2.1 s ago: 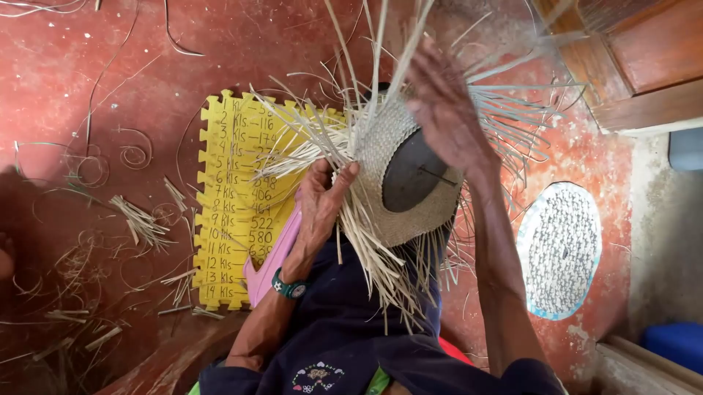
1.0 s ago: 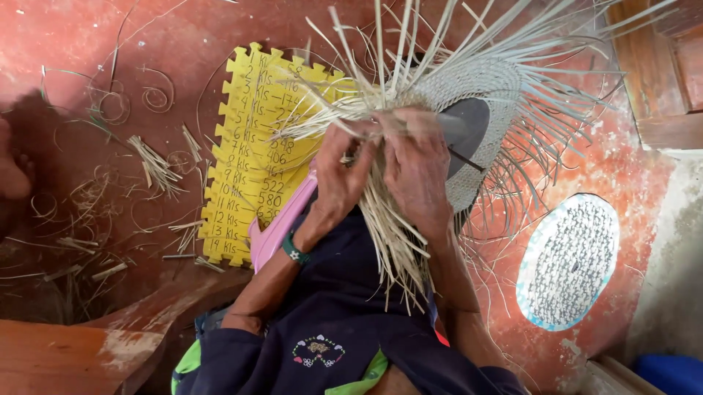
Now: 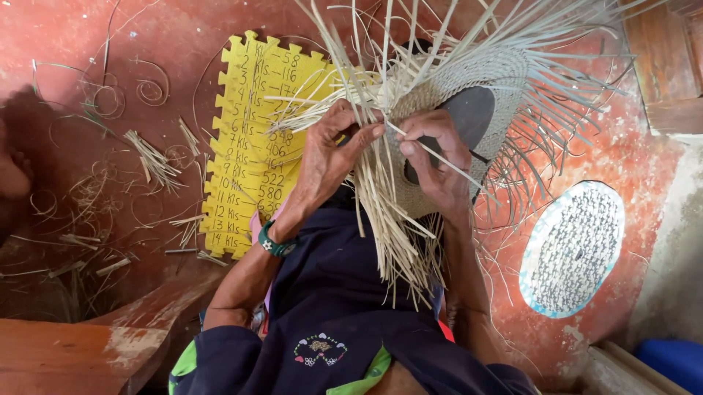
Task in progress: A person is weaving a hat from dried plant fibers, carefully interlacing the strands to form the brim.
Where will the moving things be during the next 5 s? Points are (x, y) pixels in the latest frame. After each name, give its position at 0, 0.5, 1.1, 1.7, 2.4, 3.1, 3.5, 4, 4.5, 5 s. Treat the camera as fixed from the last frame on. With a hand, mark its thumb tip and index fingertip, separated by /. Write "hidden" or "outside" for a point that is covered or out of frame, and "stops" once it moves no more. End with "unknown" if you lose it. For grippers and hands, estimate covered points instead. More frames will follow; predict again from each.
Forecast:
partly woven straw hat on a dark round form: (448, 129) (449, 127) (444, 128) (442, 126) (439, 124) (436, 124) (439, 125) (440, 125) (437, 123) (432, 121)
left hand: (379, 129)/(381, 117) (371, 120)/(372, 138) (361, 132)/(373, 115) (367, 120)/(376, 107) (339, 129)/(342, 85) (355, 131)/(344, 150) (353, 130)/(359, 134) (353, 129)/(352, 144) (351, 134)/(353, 151) (356, 132)/(362, 132)
right hand: (406, 142)/(405, 135) (394, 125)/(380, 117) (407, 121)/(388, 118) (389, 121)/(372, 103) (374, 108)/(385, 111) (398, 110)/(403, 105) (368, 119)/(358, 122) (370, 113)/(369, 112) (360, 126)/(361, 119) (357, 122)/(357, 123)

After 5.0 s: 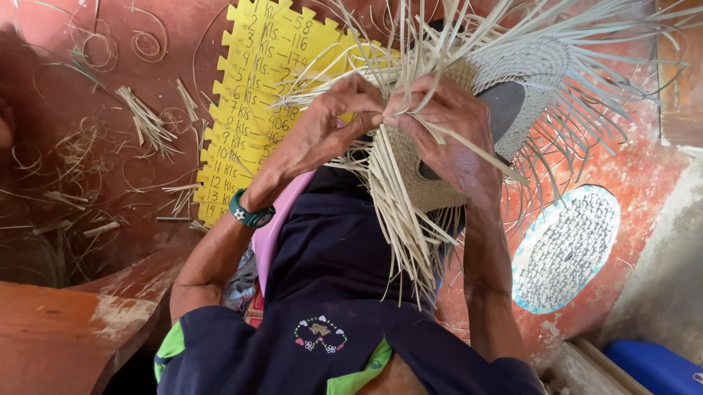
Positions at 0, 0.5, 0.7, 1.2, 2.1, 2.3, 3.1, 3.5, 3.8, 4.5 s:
left hand: (382, 122)/(388, 123) (389, 118)/(397, 120) (374, 125)/(383, 133) (385, 112)/(394, 123) (385, 114)/(388, 105) (383, 111)/(384, 116) (394, 107)/(394, 113) (395, 107)/(396, 99) (395, 104)/(392, 115) (411, 109)/(407, 113)
right hand: (386, 112)/(386, 114) (401, 127)/(381, 124) (393, 98)/(382, 99) (408, 136)/(391, 117) (406, 96)/(408, 89) (397, 109)/(400, 104) (410, 79)/(406, 81) (406, 95)/(407, 78) (411, 101)/(415, 98) (426, 82)/(407, 79)

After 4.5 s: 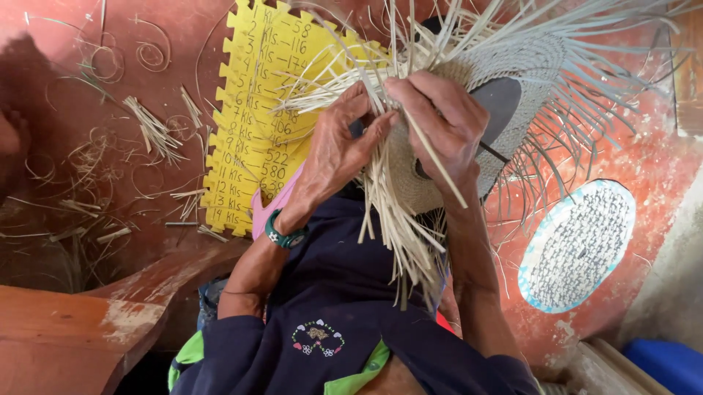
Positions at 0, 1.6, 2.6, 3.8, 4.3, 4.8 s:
partly woven straw hat on a dark round form: (467, 121) (487, 121) (479, 121) (473, 120) stops
left hand: (398, 113)/(396, 117) (388, 106)/(389, 104) (404, 110)/(404, 107) (391, 103)/(372, 121) (364, 118)/(370, 131) (365, 119)/(380, 126)
right hand: (411, 86)/(392, 84) (412, 98)/(412, 89) (437, 155)/(428, 141) (430, 118)/(416, 114) (409, 124)/(395, 105) (392, 114)/(372, 114)

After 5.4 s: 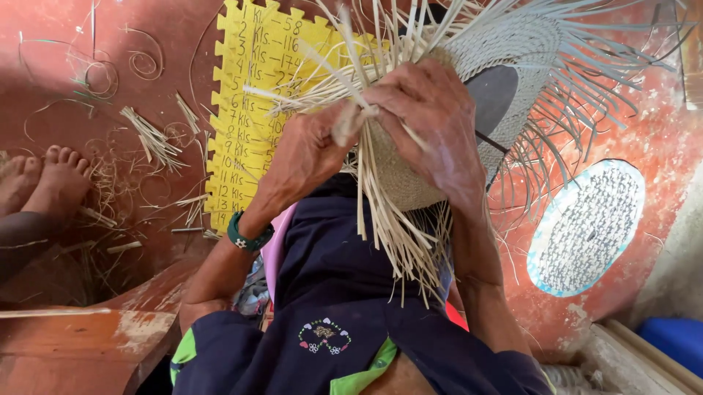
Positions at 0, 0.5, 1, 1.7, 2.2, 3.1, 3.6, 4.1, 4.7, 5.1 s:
partly woven straw hat on a dark round form: (465, 114) (464, 112) (464, 112) (463, 115) (467, 115) (474, 110) (490, 100) (496, 102) (497, 100) (504, 102)
left hand: (356, 121)/(365, 127) (371, 111)/(370, 106) (365, 112)/(369, 115) (370, 107)/(372, 121) (367, 114)/(374, 114) (382, 104)/(379, 102) (395, 113)/(390, 120) (398, 103)/(397, 114) (400, 96)/(393, 94) (408, 97)/(411, 89)
right hand: (369, 103)/(374, 92) (389, 103)/(373, 99) (382, 100)/(366, 93) (388, 107)/(377, 103) (390, 101)/(385, 91) (390, 88)/(389, 77) (402, 72)/(404, 76) (421, 104)/(408, 100) (429, 88)/(423, 73) (414, 94)/(419, 77)

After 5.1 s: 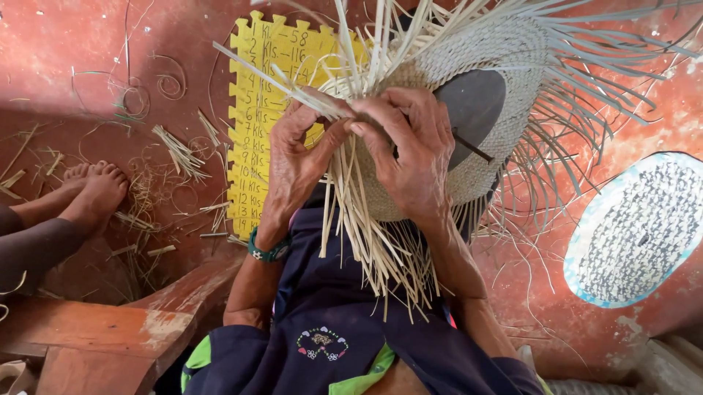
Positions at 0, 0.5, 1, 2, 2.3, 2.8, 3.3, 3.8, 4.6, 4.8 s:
partly woven straw hat on a dark round form: (450, 118) (448, 118) (446, 121) (439, 122) (439, 125) (427, 125) (421, 127) (415, 128) stops
left hand: (354, 118)/(356, 110) (352, 118)/(356, 113) (354, 114)/(359, 120) (349, 121)/(338, 112) (347, 122)/(334, 127) (320, 131)/(323, 150) (323, 129)/(325, 152) (316, 136)/(320, 160) (329, 136)/(331, 128) (321, 132)/(335, 135)
right hand: (353, 117)/(355, 101) (353, 123)/(354, 107) (369, 150)/(356, 165) (368, 130)/(361, 125) (306, 207)/(293, 195) (343, 131)/(323, 123) (339, 136)/(323, 113) (330, 134)/(327, 115) (323, 133)/(333, 124) (332, 141)/(328, 140)

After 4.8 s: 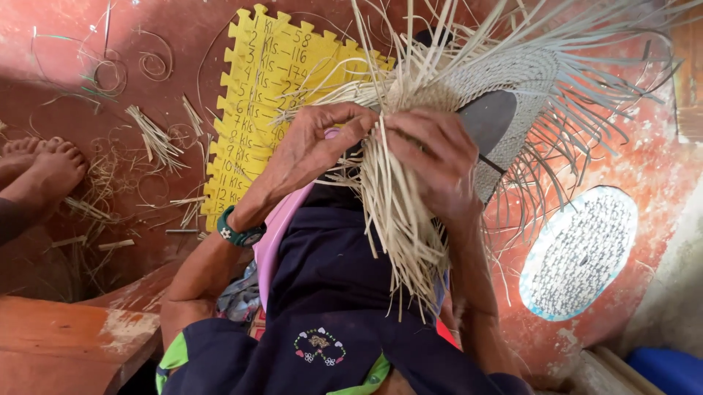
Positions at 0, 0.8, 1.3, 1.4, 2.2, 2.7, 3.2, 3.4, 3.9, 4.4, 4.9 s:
left hand: (369, 128)/(380, 133) (364, 125)/(371, 128) (377, 123)/(377, 126) (381, 123)/(380, 125) (386, 123)/(385, 134) (384, 123)/(372, 130) (387, 124)/(384, 123) (391, 123)/(384, 136) (392, 112)/(389, 127) (379, 115)/(388, 104) (396, 118)/(388, 135)
right hand: (383, 137)/(378, 136) (383, 134)/(376, 127) (403, 100)/(394, 95) (402, 95)/(399, 94) (396, 118)/(403, 116) (403, 94)/(406, 88) (403, 100)/(405, 102) (410, 100)/(411, 102) (412, 110)/(399, 105) (406, 100)/(407, 84) (404, 149)/(406, 143)

